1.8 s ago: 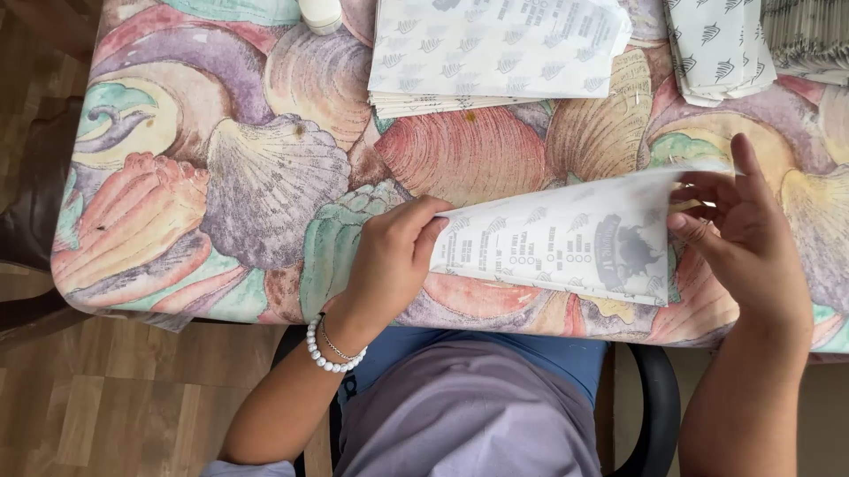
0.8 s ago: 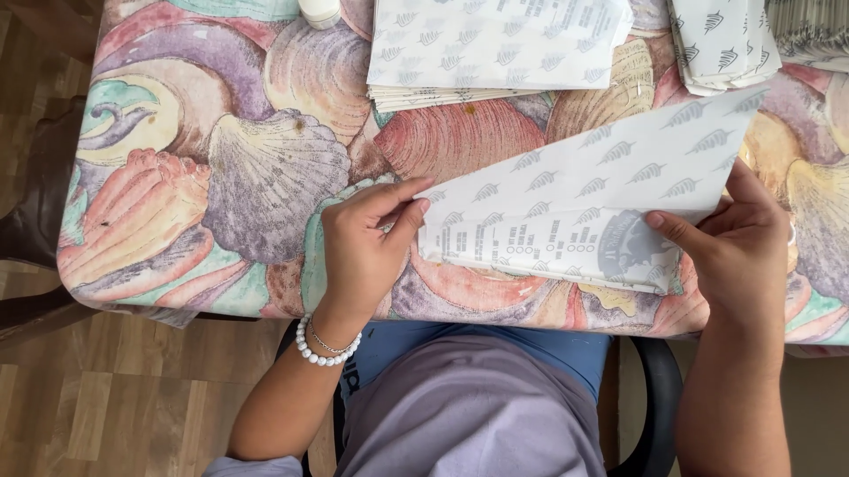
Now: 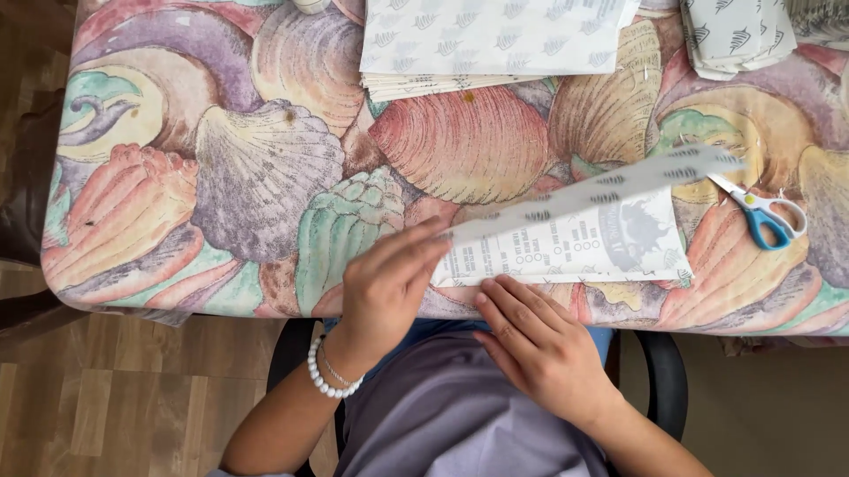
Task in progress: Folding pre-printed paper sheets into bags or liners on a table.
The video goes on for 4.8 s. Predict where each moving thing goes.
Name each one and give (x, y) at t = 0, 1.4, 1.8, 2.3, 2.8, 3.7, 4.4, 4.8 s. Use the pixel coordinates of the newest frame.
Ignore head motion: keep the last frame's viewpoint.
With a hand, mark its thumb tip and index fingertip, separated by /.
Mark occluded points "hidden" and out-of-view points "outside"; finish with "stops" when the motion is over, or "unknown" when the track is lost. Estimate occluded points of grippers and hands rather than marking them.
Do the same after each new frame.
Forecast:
white leaf-printed paper sheets: (577, 232) (597, 215) (609, 178) (593, 182) (566, 190) (577, 226) (570, 225) (569, 225)
left hand: (440, 254)/(450, 241) (447, 207)/(454, 204) (441, 197)/(451, 180) (432, 191)/(434, 167) (424, 191)/(429, 184) (447, 272)/(451, 269) (443, 279)/(459, 268) (452, 284)/(459, 274)
right hand: (474, 332)/(477, 300) (702, 210)/(734, 149) (668, 213)/(704, 168) (665, 216)/(704, 146) (541, 303)/(535, 286) (505, 285)/(504, 278) (538, 261)/(527, 250) (559, 266)/(542, 260)

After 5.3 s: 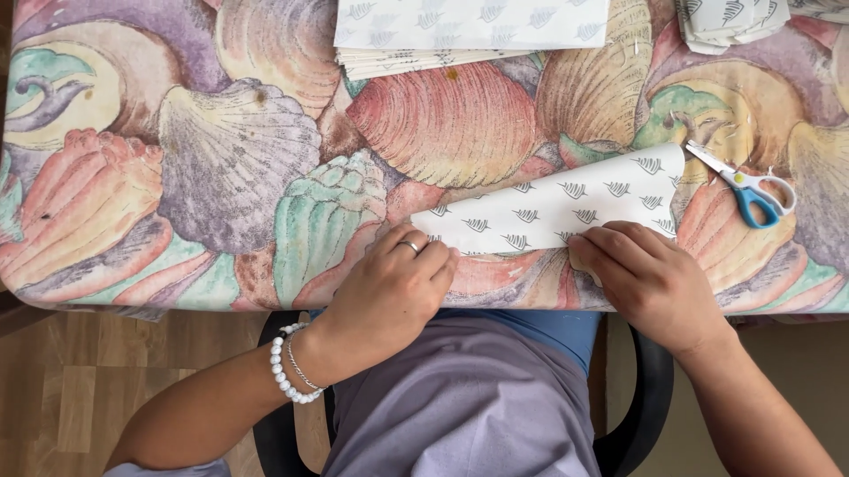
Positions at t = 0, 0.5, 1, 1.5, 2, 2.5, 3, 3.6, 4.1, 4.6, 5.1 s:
white leaf-printed paper sheets: (557, 208) (562, 208) (557, 206) (546, 207) (550, 206) (540, 205) (539, 202) (537, 199) (541, 202) (545, 198) (542, 187)
left hand: (442, 263)/(449, 256) (437, 262)/(447, 259) (439, 260)/(449, 264) (424, 262)/(443, 265) (435, 259)/(451, 264) (438, 266)/(482, 248) (456, 260)/(472, 252) (453, 263)/(467, 261) (455, 263)/(478, 248) (454, 251)/(470, 254) (460, 256)/(470, 239)
right hand: (591, 252)/(576, 239) (627, 252)/(602, 237) (558, 248)/(559, 199) (578, 173)/(623, 232) (602, 234)/(610, 217) (619, 243)/(599, 237) (639, 239)/(601, 236) (509, 251)/(497, 206) (586, 244)/(571, 236) (575, 250)/(573, 237) (512, 218)/(509, 178)

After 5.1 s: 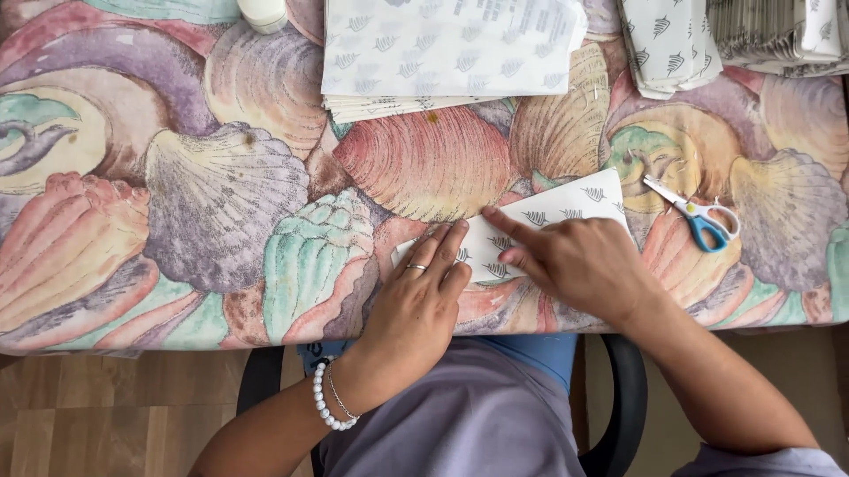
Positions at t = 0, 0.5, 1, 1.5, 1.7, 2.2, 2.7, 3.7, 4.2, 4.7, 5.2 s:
white leaf-printed paper sheets: (524, 223) (519, 239) (532, 235) (528, 238) (533, 234) (536, 232) (527, 236) (539, 225) (648, 54) outside outside
left hand: (450, 288)/(460, 272) (460, 320)/(480, 266) (493, 318)/(477, 278) (497, 313)/(482, 274) (489, 308)/(483, 275) (480, 271)/(514, 244) (482, 280)/(519, 244) (509, 234)/(522, 200) (639, 27)/(621, 30) outside outside
right hand: (499, 253)/(494, 212) (597, 221)/(598, 175) (619, 268)/(596, 260) (593, 271)/(579, 265) (622, 270)/(604, 263) (629, 268)/(603, 261) (578, 275)/(580, 216) (662, 201)/(665, 172) (799, 77)/(815, 20) (707, 18)/outside (675, 43)/outside

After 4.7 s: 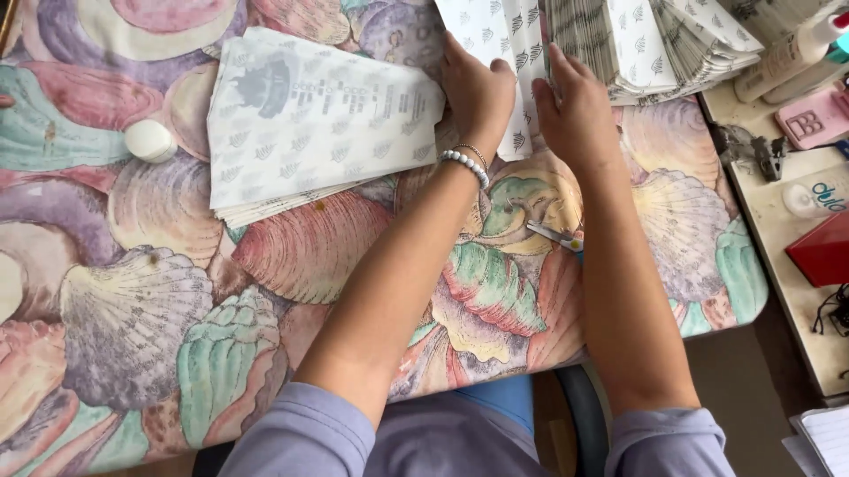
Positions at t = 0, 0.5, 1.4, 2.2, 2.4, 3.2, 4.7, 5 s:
white leaf-printed paper sheets: (501, 60) (501, 40) (492, 58) stops
left hand: (492, 62)/(443, 32) (503, 63)/(471, 24) (235, 144)/(211, 89) (281, 214)/(283, 182) (265, 198)/(279, 196) (272, 196)/(264, 143) (278, 187)/(270, 182) (282, 188)/(277, 185)
right hand: (540, 82)/(554, 42) (523, 105)/(533, 55) (318, 216)/(301, 181) (325, 145)/(323, 148) (318, 163)/(316, 178) (301, 176)/(304, 170) (305, 175)/(310, 168) (306, 181)/(308, 174)

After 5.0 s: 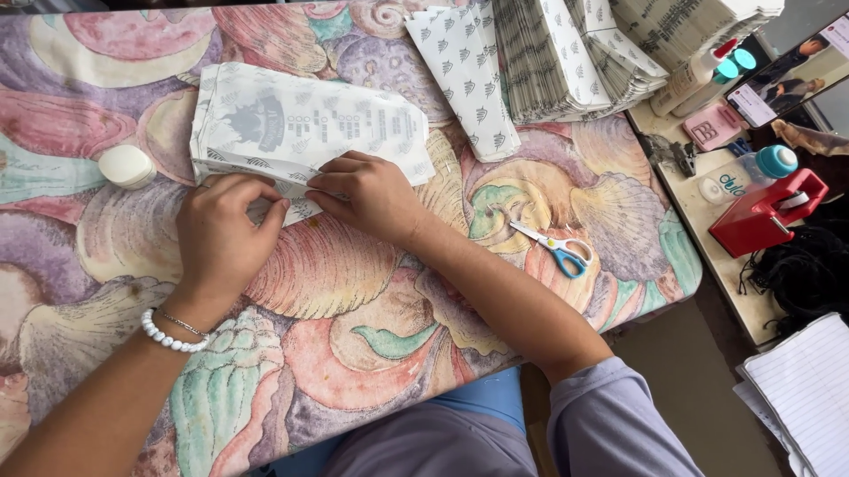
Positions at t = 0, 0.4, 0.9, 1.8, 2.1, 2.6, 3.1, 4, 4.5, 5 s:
white leaf-printed paper sheets: (309, 130) (310, 129) (310, 131) (369, 226) (387, 295) (365, 282) (376, 299) (367, 297) (387, 321) (388, 296)
left hand: (279, 204)/(275, 202) (277, 204)/(273, 205) (300, 196)/(277, 192) (283, 247)/(289, 247) (313, 306)/(310, 277) (279, 301)/(267, 276) (260, 336)/(245, 312) (222, 356)/(226, 330) (241, 353)/(262, 341) (255, 329)/(260, 310)
right hand: (311, 194)/(311, 188) (317, 201)/(312, 191) (315, 192)/(312, 187) (409, 275)/(394, 267) (408, 372)/(382, 359) (467, 286)/(521, 208) (477, 279)/(520, 223) (476, 286)/(535, 223) (476, 294)/(542, 235) (481, 291)/(530, 236)

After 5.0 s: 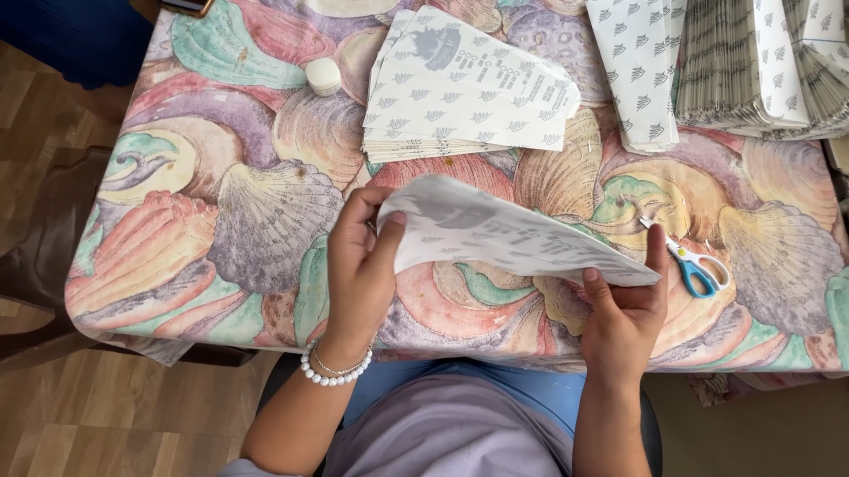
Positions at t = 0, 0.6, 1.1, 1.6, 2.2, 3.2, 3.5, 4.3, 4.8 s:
white leaf-printed paper sheets: (504, 236) (502, 247) (503, 215) (506, 216) (500, 221) (497, 217) stops
left hand: (394, 216)/(402, 201) (415, 207)/(417, 202) (406, 198)/(410, 194) (401, 205)/(409, 200) (406, 201)/(419, 195) (400, 200)/(405, 199) (403, 206)/(396, 178) (404, 213)/(399, 219) (416, 223)/(397, 207)
right hand: (591, 270)/(664, 230) (592, 269)/(654, 225) (587, 266)/(626, 232) (586, 265)/(624, 232) (585, 259)/(641, 211) (587, 259)/(659, 213) (585, 261)/(651, 217) (579, 261)/(636, 216) (578, 261)/(629, 218)

